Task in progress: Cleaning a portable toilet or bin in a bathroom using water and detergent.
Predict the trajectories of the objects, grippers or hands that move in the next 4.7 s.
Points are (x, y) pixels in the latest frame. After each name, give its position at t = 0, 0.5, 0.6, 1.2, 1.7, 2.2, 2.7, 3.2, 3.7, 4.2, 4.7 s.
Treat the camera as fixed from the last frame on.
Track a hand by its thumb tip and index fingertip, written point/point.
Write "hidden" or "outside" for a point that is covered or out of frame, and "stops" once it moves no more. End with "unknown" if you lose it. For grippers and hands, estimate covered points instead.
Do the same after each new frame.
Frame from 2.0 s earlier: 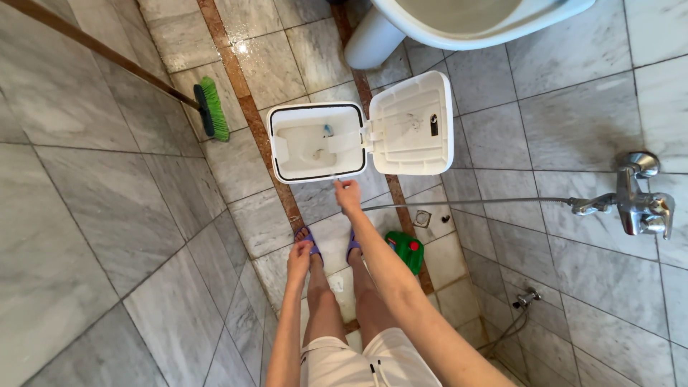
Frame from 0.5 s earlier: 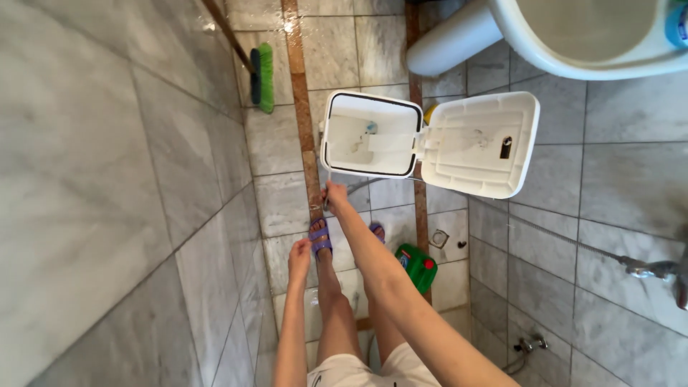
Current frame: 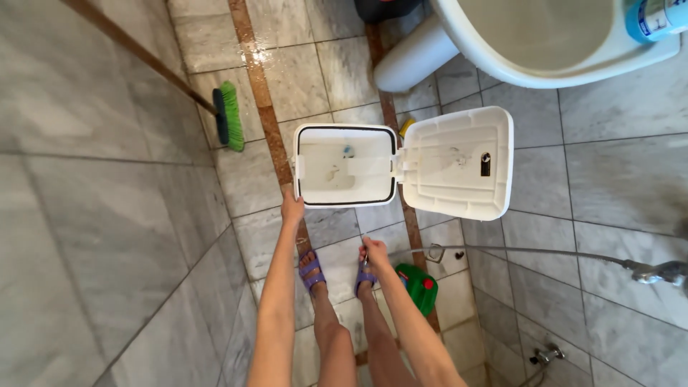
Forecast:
white plastic bin with hinged lid: (346, 166) (352, 186) (356, 194) (361, 193) (361, 197) (349, 191) (349, 191) (349, 191) (349, 191) (349, 191) (338, 193)
flexible metal shower hose: (489, 248) (464, 225) (463, 220) (444, 255) (468, 223) (577, 279) outside (653, 259) (571, 216) (518, 221) (517, 216)
left hand: (300, 195)/(290, 185) (342, 239)/(334, 238) (354, 249)/(346, 246) (305, 276)/(306, 270) (320, 260)/(306, 243) (403, 277)/(398, 279) (486, 262)/(472, 266) (484, 256)/(473, 264) (447, 241)/(447, 250) (388, 236)/(388, 234) (309, 221)/(292, 220)
right hand: (363, 235)/(362, 243) (360, 243)/(364, 247) (355, 246)/(359, 250) (324, 211)/(321, 219) (330, 216)/(325, 223) (396, 255)/(391, 259) outside (670, 307)/(666, 305) (455, 261)/(457, 258) (423, 221)/(422, 226) (411, 185)/(412, 175)

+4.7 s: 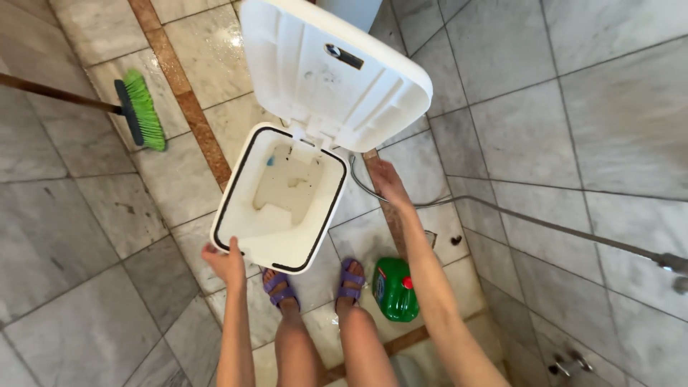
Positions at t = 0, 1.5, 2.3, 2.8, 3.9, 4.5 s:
white plastic bin with hinged lid: (282, 196) (307, 194) (288, 258) (280, 267) (313, 231) (306, 218)
left hand: (232, 239)/(208, 241) (258, 233)/(249, 225) (239, 352)/(244, 337) outside (247, 385)/(235, 385) outside
right hand: (371, 174)/(373, 161) (425, 216)/(429, 200) outside outside (352, 173)/(373, 169) (362, 187)/(381, 180)

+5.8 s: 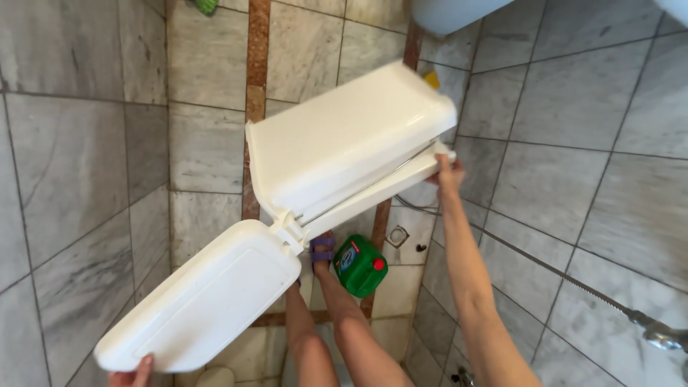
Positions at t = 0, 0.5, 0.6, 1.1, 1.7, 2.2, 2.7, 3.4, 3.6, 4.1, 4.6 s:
white plastic bin with hinged lid: (342, 151) (287, 186) (276, 187) (279, 220) (309, 144) (317, 117) (327, 96) stops
white and green Cif gel bottle: hidden hidden hidden hidden hidden outside outside outside outside (398, 204) (333, 220)
right hand: (440, 153)/(442, 153) (372, 182)/(369, 186) (363, 186)/(359, 188) (337, 221)/(332, 214) (358, 176)/(367, 168) (358, 142)/(372, 127) (457, 186)/(449, 181) (584, 171)/(572, 160) outside outside (412, 244)/(468, 178)

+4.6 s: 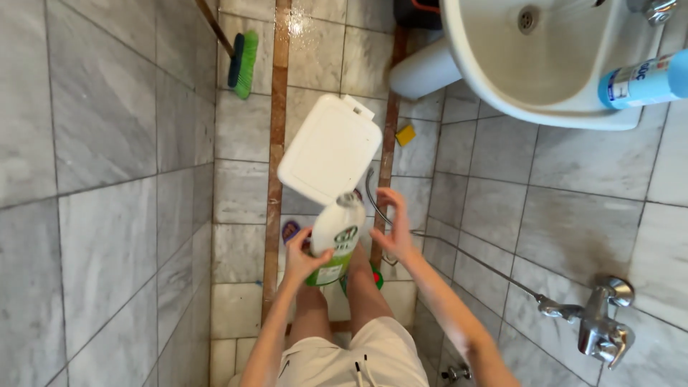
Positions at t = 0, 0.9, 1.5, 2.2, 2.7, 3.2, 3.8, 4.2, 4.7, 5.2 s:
white and green Cif gel bottle: (335, 239) (371, 226) (368, 229) (367, 250) (371, 242) (353, 202) (356, 207) (367, 232) (399, 245) (433, 212)
left hand: (331, 251)/(320, 231) (358, 216)/(356, 215) (357, 223)/(345, 220) (310, 201)/(305, 200) (368, 138)/(371, 144) (387, 114)/(390, 120) (396, 117)/(399, 124) (376, 141)/(376, 143) (316, 205)/(310, 203) (354, 210)/(351, 202)
right hand: (363, 236)/(383, 205) (362, 218)/(360, 225) (366, 232)/(363, 230) (364, 263)/(368, 241) (372, 247)/(370, 229) (358, 197)/(356, 199) (358, 202)/(355, 207) (361, 241)/(361, 224) (393, 263)/(401, 248) (420, 211)/(437, 211)

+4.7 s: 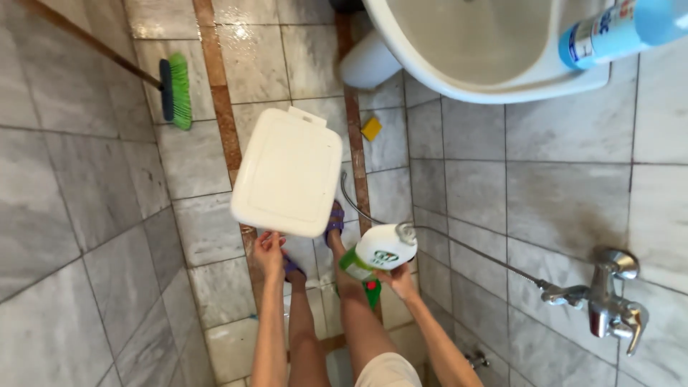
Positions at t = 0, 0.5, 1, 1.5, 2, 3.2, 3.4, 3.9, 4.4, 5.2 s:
white and green Cif gel bottle: (378, 252) (411, 202) (402, 192) (392, 189) stops
yellow sponge: (371, 128) (371, 128) (371, 128) (371, 128) (366, 137) (309, 155) (275, 174) (257, 179) (245, 132) (272, 120)
left hand: (276, 232)/(269, 231) (319, 228)/(314, 220) (349, 195)/(350, 189) (338, 188)/(338, 183) (334, 185)/(334, 183) (220, 203)/(221, 210) (221, 205)/(223, 212) (218, 203)/(220, 208) (218, 205)/(220, 209) (216, 211)/(217, 216)
right hand: (373, 277)/(379, 257) (395, 207)/(413, 202) (389, 194)/(407, 193) (358, 188)/(357, 193) (362, 142)/(365, 133) (304, 167)/(302, 149) (278, 190)/(265, 172) (267, 199)/(248, 185) (242, 162)/(228, 155) (274, 131)/(270, 109)

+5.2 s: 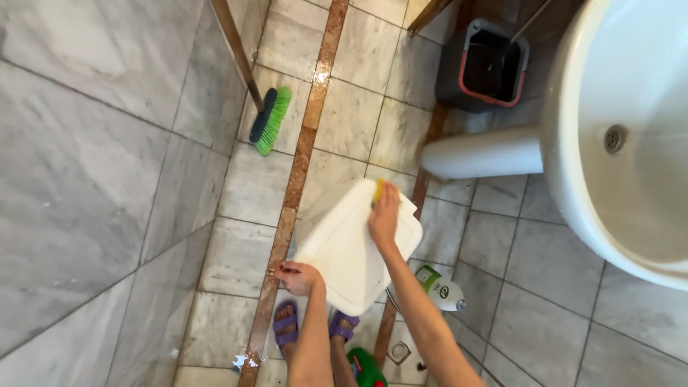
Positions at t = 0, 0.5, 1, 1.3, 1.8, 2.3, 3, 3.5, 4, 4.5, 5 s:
yellow sponge: (382, 192) (350, 225) (387, 307) (378, 292) (384, 290) (375, 249) (341, 317) (363, 344) (399, 327) (391, 345) (389, 351)
left hand: (282, 261)/(279, 264) (286, 253)/(283, 257) (303, 321)/(283, 323) (324, 309)/(336, 266) (330, 320)/(338, 267) (336, 321)/(333, 268) (307, 328)/(309, 311) (314, 301)/(338, 273) (320, 323)/(334, 271) (322, 332)/(333, 272) (320, 330)/(332, 273)
right hand: (378, 203)/(386, 182) (344, 245)/(337, 221) (370, 311)/(379, 294) (367, 298)/(370, 280) (374, 291)/(375, 278) (365, 252)/(365, 232) (335, 328)/(325, 304) (342, 345)/(350, 323) (383, 317)/(392, 303) (380, 340)/(387, 329) (379, 348)/(387, 336)

